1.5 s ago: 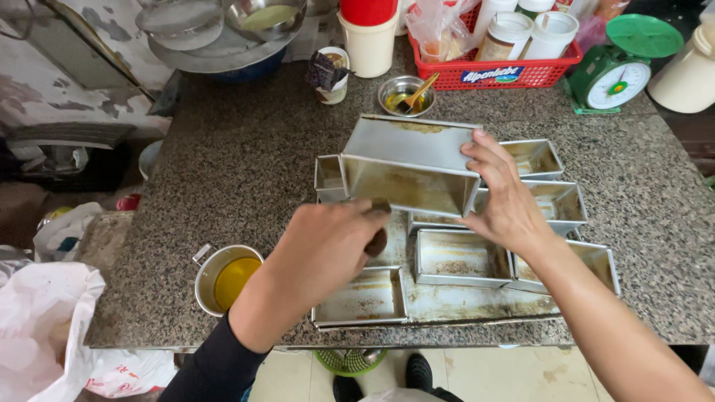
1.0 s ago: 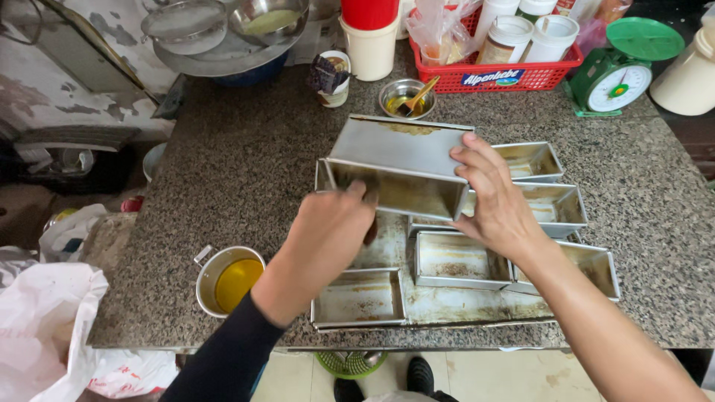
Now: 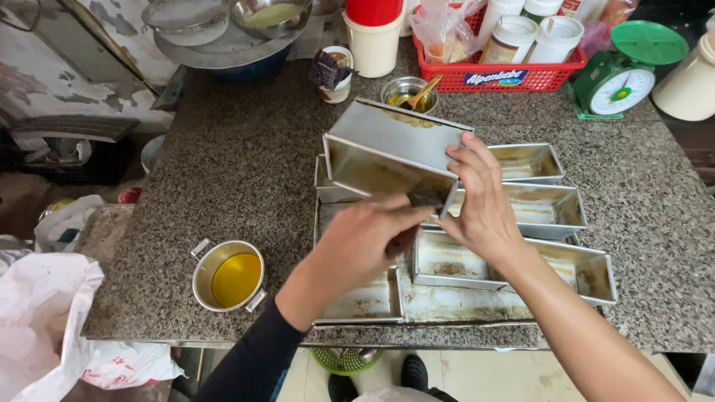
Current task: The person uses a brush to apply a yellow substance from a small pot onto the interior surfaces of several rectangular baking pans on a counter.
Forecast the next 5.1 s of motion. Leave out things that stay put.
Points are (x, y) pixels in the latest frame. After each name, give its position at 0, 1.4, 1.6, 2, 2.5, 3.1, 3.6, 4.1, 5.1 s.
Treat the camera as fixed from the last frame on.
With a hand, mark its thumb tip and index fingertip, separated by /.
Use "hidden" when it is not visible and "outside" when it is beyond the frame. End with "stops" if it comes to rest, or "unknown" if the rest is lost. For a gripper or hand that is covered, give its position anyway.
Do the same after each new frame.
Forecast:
metal loaf pan: (394, 156) (402, 158) (414, 157) (402, 160) (405, 157) (393, 158) (372, 161) (353, 193) (338, 223)
brush with dark wooden handle: (411, 218) (352, 199) (355, 217) (362, 194) (373, 220) (400, 241) (409, 215) (189, 245) (224, 286)
left hand: (404, 238)/(428, 212) (353, 204)/(363, 181) (351, 225)/(366, 204) (352, 207)/(373, 176) (359, 235)/(381, 216) (377, 258)/(411, 228) (396, 227)/(413, 214) (203, 247)/(209, 234) (237, 278)/(233, 283)
right hand: (441, 211)/(453, 165) (451, 206)/(463, 170) (452, 208)/(470, 167) (446, 206)/(466, 169) (438, 205)/(462, 161) (423, 207)/(451, 161) (420, 210)/(439, 166) (384, 237)/(410, 168) (359, 260)/(390, 202)

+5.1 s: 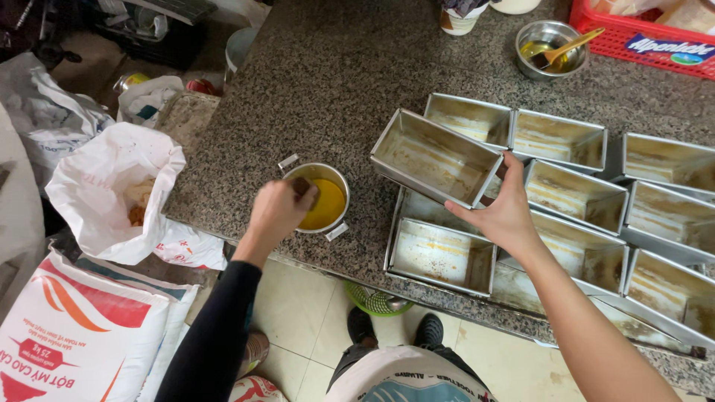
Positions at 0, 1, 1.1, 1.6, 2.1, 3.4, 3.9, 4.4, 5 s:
metal loaf pan: (436, 160) (440, 210) (429, 232) (476, 230) (479, 240) (509, 246) (536, 246) (539, 236) (519, 228)
brush with dark wooden handle: (301, 191) (445, 221) (463, 216) (529, 178) (536, 222) (528, 237) (518, 205) (499, 247) (496, 236)
left hand: (315, 188)/(309, 191) (457, 229)/(468, 217) (482, 226)/(488, 215) (546, 200)/(544, 195) (559, 231)/(556, 223) (555, 249)/(550, 242) (536, 232)/(532, 227) (514, 252)/(510, 247) (492, 249)/(499, 246)
right hand: (449, 205)/(505, 152) (468, 253)/(488, 165) (477, 265)/(493, 177) (528, 269)/(546, 186) (535, 274)/(555, 188) (568, 284)/(586, 196) (592, 289)/(605, 200) (597, 280)/(603, 182) (573, 269)/(576, 164)

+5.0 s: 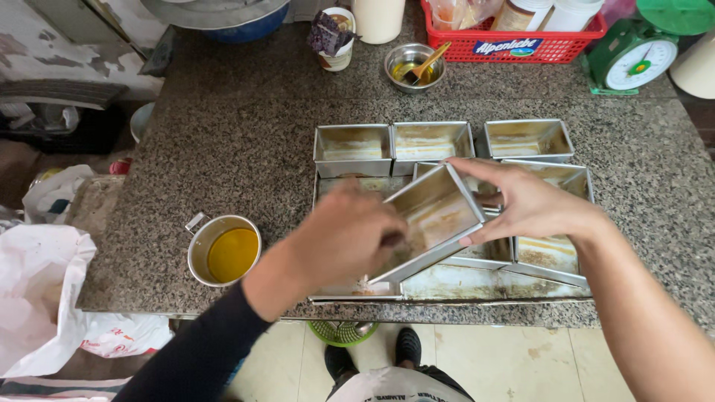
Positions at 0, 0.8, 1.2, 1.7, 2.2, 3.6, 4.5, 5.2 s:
metal loaf pan: (419, 224) (397, 235) (389, 253) (390, 242) (381, 235) (401, 230) (412, 232) (427, 232)
brush with dark wooden handle: (394, 238) (362, 180) (367, 172) (354, 197) (379, 190) (401, 181) (387, 211) (358, 216)
left hand: (394, 250)/(400, 246) (384, 195)/(378, 194) (383, 189)/(380, 187) (369, 214)/(358, 212) (397, 202)/(395, 196) (419, 200)/(416, 194) (411, 222)/(410, 213) (380, 226)/(379, 220)
right hand: (467, 247)/(446, 159) (452, 249)/(428, 169) (447, 258)/(414, 177) (446, 251)/(419, 175) (437, 250)/(422, 171) (450, 253)/(446, 177) (462, 256)/(455, 176) (482, 261)/(477, 177)

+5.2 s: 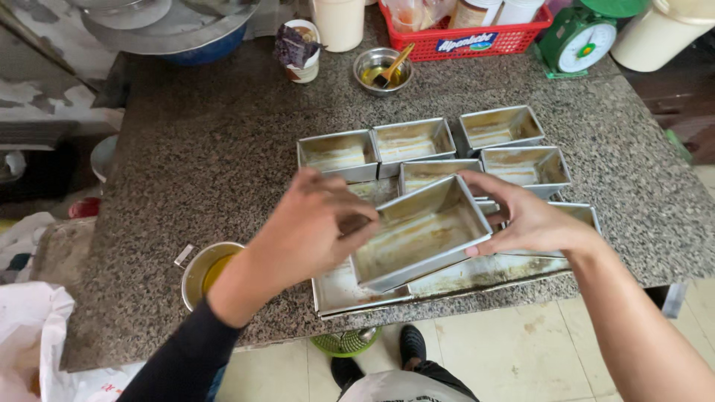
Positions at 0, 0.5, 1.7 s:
metal loaf pan: (420, 232) (408, 207) (324, 237)
brush with dark wooden handle: (353, 224) (301, 197) (238, 249)
left hand: (376, 232)/(374, 226) (317, 202)/(316, 201) (248, 250)/(243, 236)
right hand: (474, 254)/(458, 175) (457, 235)/(460, 152) (353, 202)/(343, 138)

